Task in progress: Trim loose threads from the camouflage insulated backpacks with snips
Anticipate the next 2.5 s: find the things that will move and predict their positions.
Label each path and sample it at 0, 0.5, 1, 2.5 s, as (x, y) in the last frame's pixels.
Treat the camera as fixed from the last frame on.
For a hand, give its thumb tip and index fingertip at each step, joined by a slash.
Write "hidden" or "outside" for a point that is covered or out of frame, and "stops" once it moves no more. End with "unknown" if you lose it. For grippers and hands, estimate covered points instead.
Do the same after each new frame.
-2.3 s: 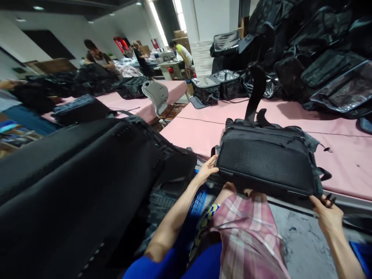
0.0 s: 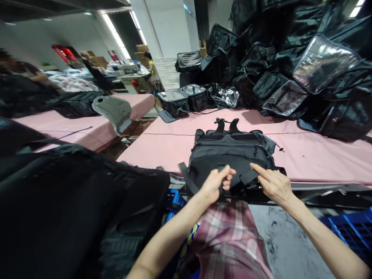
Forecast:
small thread snips: (306, 159) (294, 175) (281, 192) (266, 192)
left hand: (231, 163)/(232, 173) (245, 180)/(242, 185) (251, 173)/(248, 177) (254, 182)/(252, 187)
right hand: (262, 175)/(262, 182) (262, 178)/(261, 184) (268, 189)/(275, 178) (263, 187)/(258, 184)

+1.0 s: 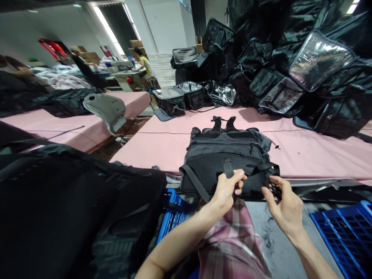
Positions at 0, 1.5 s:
small thread snips: (276, 190) (261, 190)
left hand: (246, 172)/(243, 175) (249, 180)/(247, 185)
right hand: (263, 187)/(270, 176) (258, 185)/(253, 182)

